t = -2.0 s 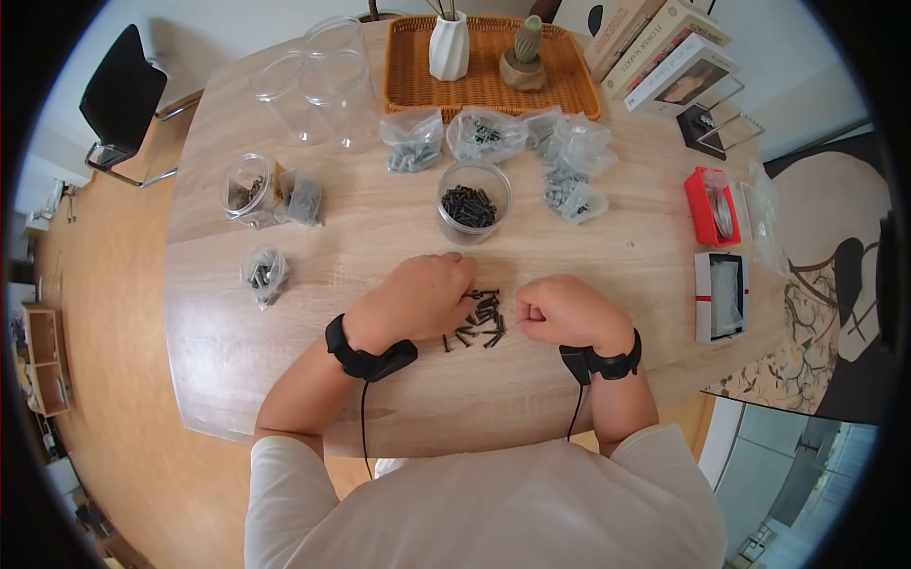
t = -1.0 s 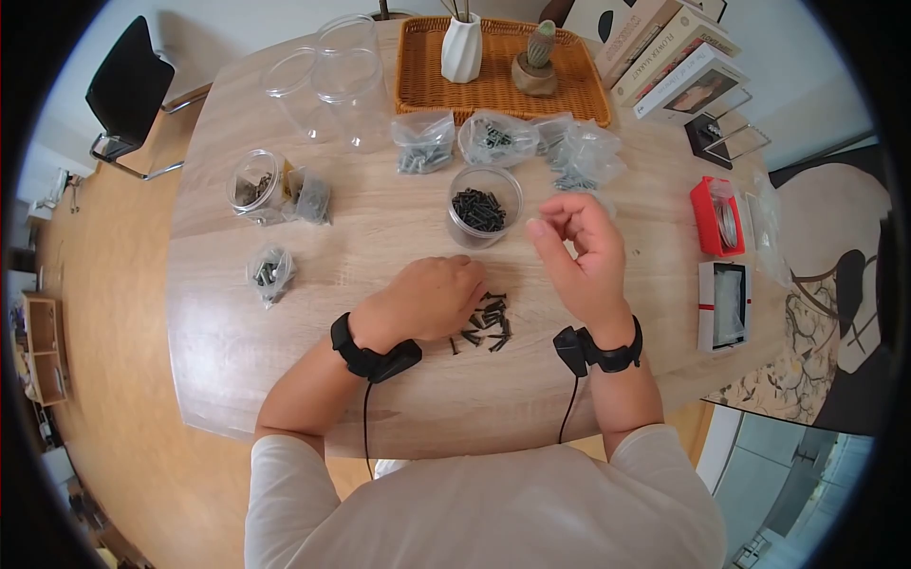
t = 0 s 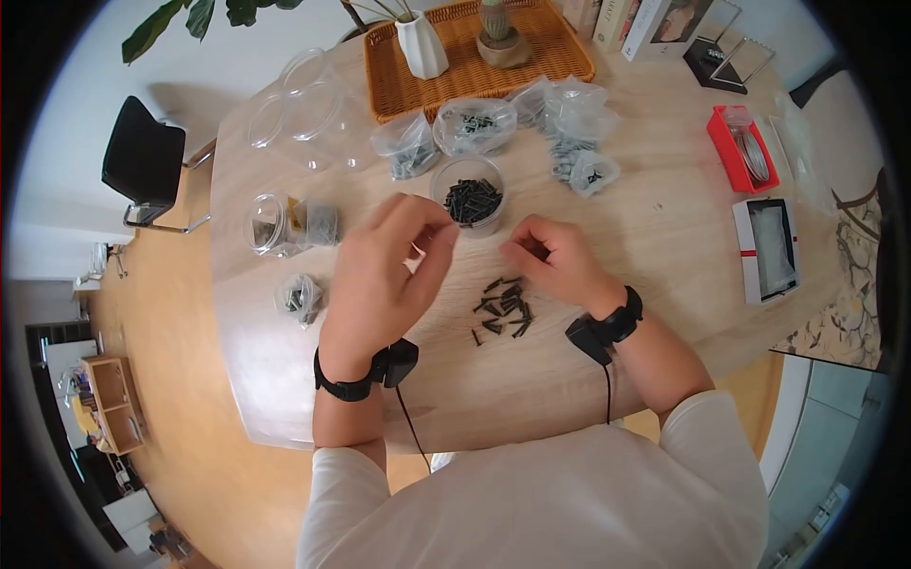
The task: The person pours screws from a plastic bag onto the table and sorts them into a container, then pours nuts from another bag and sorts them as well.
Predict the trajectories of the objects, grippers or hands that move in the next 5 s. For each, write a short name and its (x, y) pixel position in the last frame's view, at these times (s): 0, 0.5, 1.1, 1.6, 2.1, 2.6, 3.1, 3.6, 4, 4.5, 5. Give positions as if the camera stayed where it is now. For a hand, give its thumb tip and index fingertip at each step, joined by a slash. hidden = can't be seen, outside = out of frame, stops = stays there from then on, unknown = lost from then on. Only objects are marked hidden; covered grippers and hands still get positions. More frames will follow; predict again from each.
black screw: hidden hidden (498, 282) (500, 280) (497, 278) (501, 275) (505, 257) hidden hidden hidden hidden
black screw: hidden hidden hidden hidden hidden (490, 278) (492, 280) (492, 279) (494, 279) (495, 276) (425, 227)
left hand: (454, 240)/(447, 235) (452, 260)/(458, 238) (485, 290)/(483, 277) (487, 284)/(483, 275) (480, 280)/(476, 271) (478, 281)/(476, 268) (484, 282)/(483, 269) (483, 284)/(482, 273) (486, 284)/(484, 272) (482, 277)/(484, 271) (411, 238)/(408, 232)
right hand: (504, 250)/(514, 250) (504, 250)/(513, 249) (517, 277)/(515, 271) (512, 285)/(520, 278) (511, 285)/(518, 280) (506, 275)/(514, 267) (512, 264)/(508, 250) (509, 182)/(508, 151) (517, 216)/(516, 216) stops

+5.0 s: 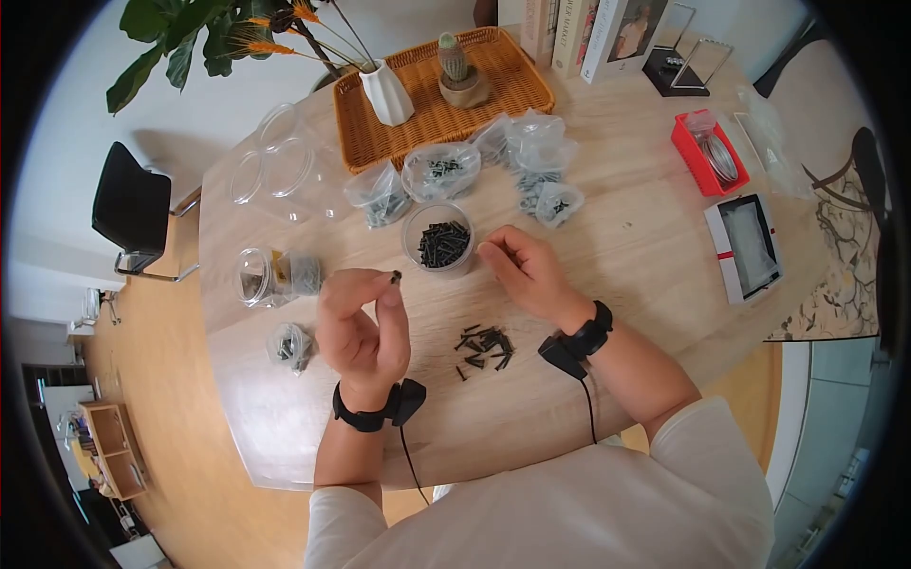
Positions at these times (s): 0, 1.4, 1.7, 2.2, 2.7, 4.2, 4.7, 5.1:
black screw: (461, 373) (461, 373) (461, 373) (442, 361) (451, 323) hidden hidden hidden
black screw: hidden (465, 332) (464, 327) (460, 317) (459, 316) (467, 254) hidden hidden
left hand: (384, 287)/(381, 283) (440, 366)/(426, 338) (425, 363)/(416, 336) (434, 359)/(435, 346) (450, 333)/(447, 324) (382, 275)/(342, 244) (453, 355)/(444, 335) (461, 353)/(447, 332)
right hand: (481, 251)/(484, 257) (480, 322)/(481, 311) (475, 323)/(474, 316) (473, 314)/(472, 306) (472, 312)/(470, 305) (475, 262)/(477, 254) (512, 347)/(507, 314) (506, 360)/(501, 323)

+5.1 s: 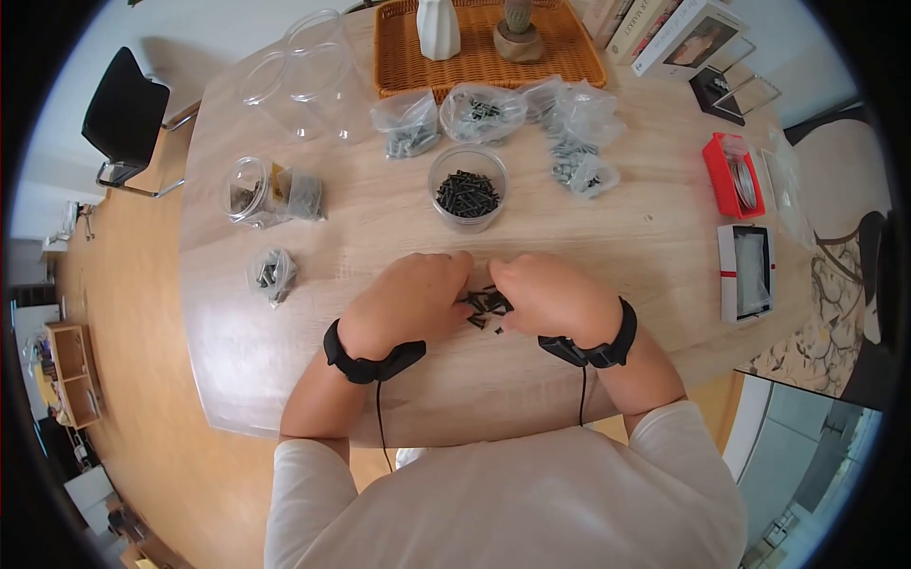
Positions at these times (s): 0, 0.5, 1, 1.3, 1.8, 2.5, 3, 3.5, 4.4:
left hand: (464, 309)/(455, 284) (455, 296)/(453, 286) (455, 291)/(453, 285) (454, 297)/(451, 288) (467, 244)/(464, 222) (465, 287)/(467, 277) (469, 286)/(470, 269) (473, 281)/(470, 273) (472, 296)/(477, 285)
right hand: (509, 325)/(512, 285) (505, 303)/(507, 278) (505, 274)/(500, 268) (507, 274)/(499, 269) (502, 274)/(496, 270) (506, 274)/(497, 265) (507, 266)/(499, 259) (522, 240)/(523, 232) (505, 281)/(506, 271)

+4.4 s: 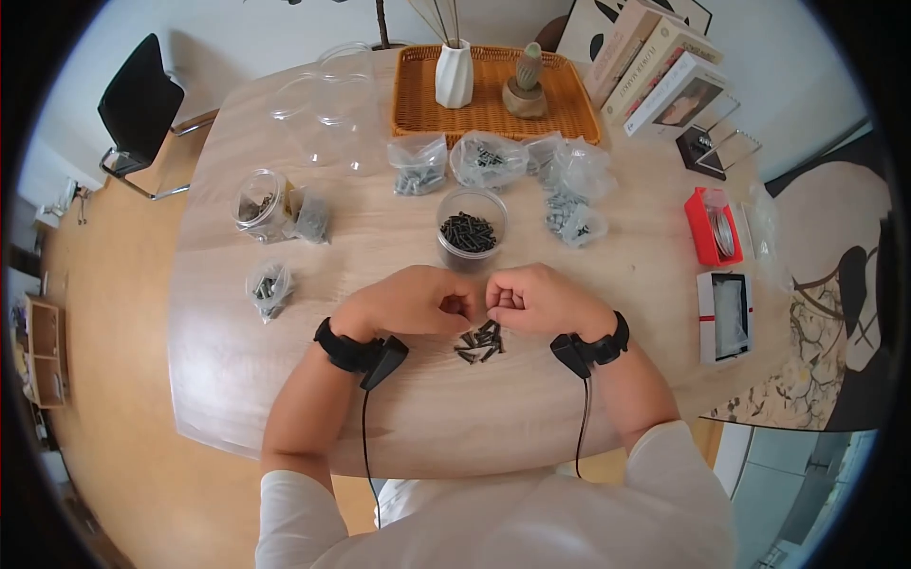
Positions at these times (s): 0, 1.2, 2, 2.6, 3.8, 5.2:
black screw: hidden hidden hidden (497, 330) (515, 271) hidden
left hand: (465, 329)/(470, 319) (468, 337)/(473, 321) (468, 328)/(470, 318) (462, 278)/(474, 270) (455, 340)/(457, 329) (482, 329)/(484, 309)
right hand: (497, 318)/(499, 309) (507, 335)/(499, 322) (504, 333)/(501, 323) (505, 337)/(499, 325) (513, 279)/(517, 269) (505, 322)/(494, 312)

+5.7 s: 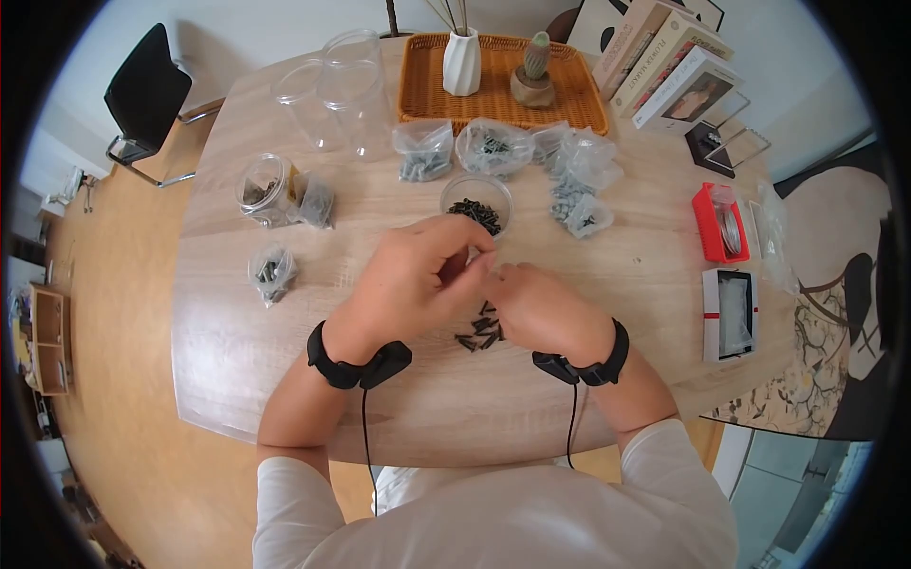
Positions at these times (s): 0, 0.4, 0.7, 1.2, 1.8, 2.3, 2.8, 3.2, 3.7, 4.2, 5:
black screw: hidden hidden hidden hidden hidden hidden hidden hidden hidden (501, 321) (493, 296)
left hand: (482, 255)/(478, 244) (478, 308)/(469, 302) (480, 303)/(469, 294) (475, 304)/(467, 294) (475, 298)/(465, 293) (476, 301)/(467, 291) (474, 304)/(477, 290) (476, 290)/(482, 279) (472, 240)/(481, 216) (453, 345)/(453, 316) (456, 328)/(456, 318)
right hand: (505, 307)/(497, 299) (511, 310)/(502, 302) (510, 306)/(502, 303) (512, 294)/(510, 289) (511, 222)/(511, 174) (515, 298)/(515, 280) (517, 305)/(504, 297) (508, 300)/(502, 296) (509, 298)/(505, 294) (510, 322)/(504, 307) (511, 295)/(511, 287)

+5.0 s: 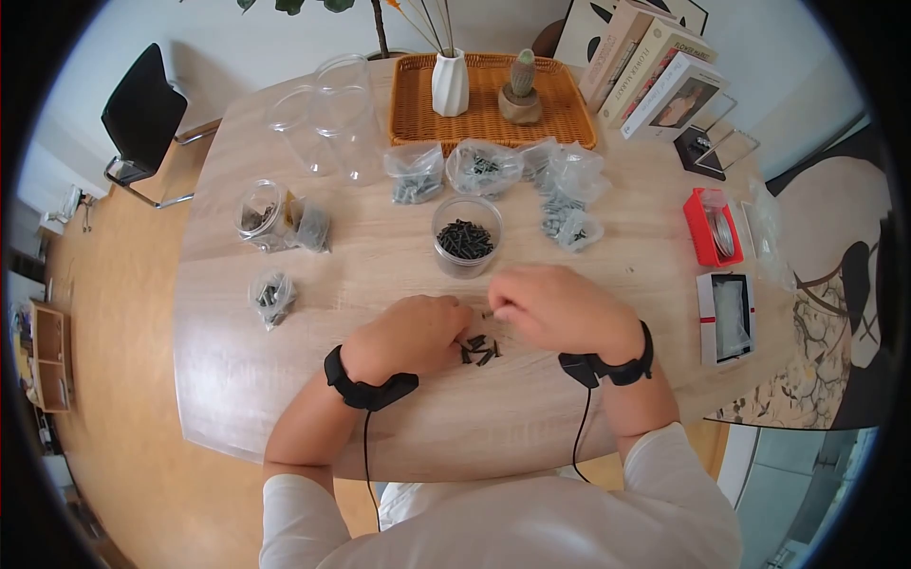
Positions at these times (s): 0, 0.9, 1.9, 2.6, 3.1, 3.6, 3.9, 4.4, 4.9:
black screw: hidden hidden hidden (494, 341) (498, 333) (479, 277) hidden hidden hidden
left hand: (453, 346)/(453, 336) (452, 346)/(451, 336) (452, 309)/(449, 290) (461, 361)/(453, 337) (459, 356)/(450, 339) (450, 345)/(448, 339) (450, 344)/(448, 338) (449, 342)/(444, 338) (457, 268)/(450, 260)
right hand: (504, 312)/(504, 305) (509, 335)/(501, 332) (508, 341)/(500, 340) (506, 337)/(507, 330) (508, 331)/(503, 325) (497, 281)/(497, 274) (507, 236)/(504, 208) (498, 327)/(499, 317) (484, 341)/(483, 332)

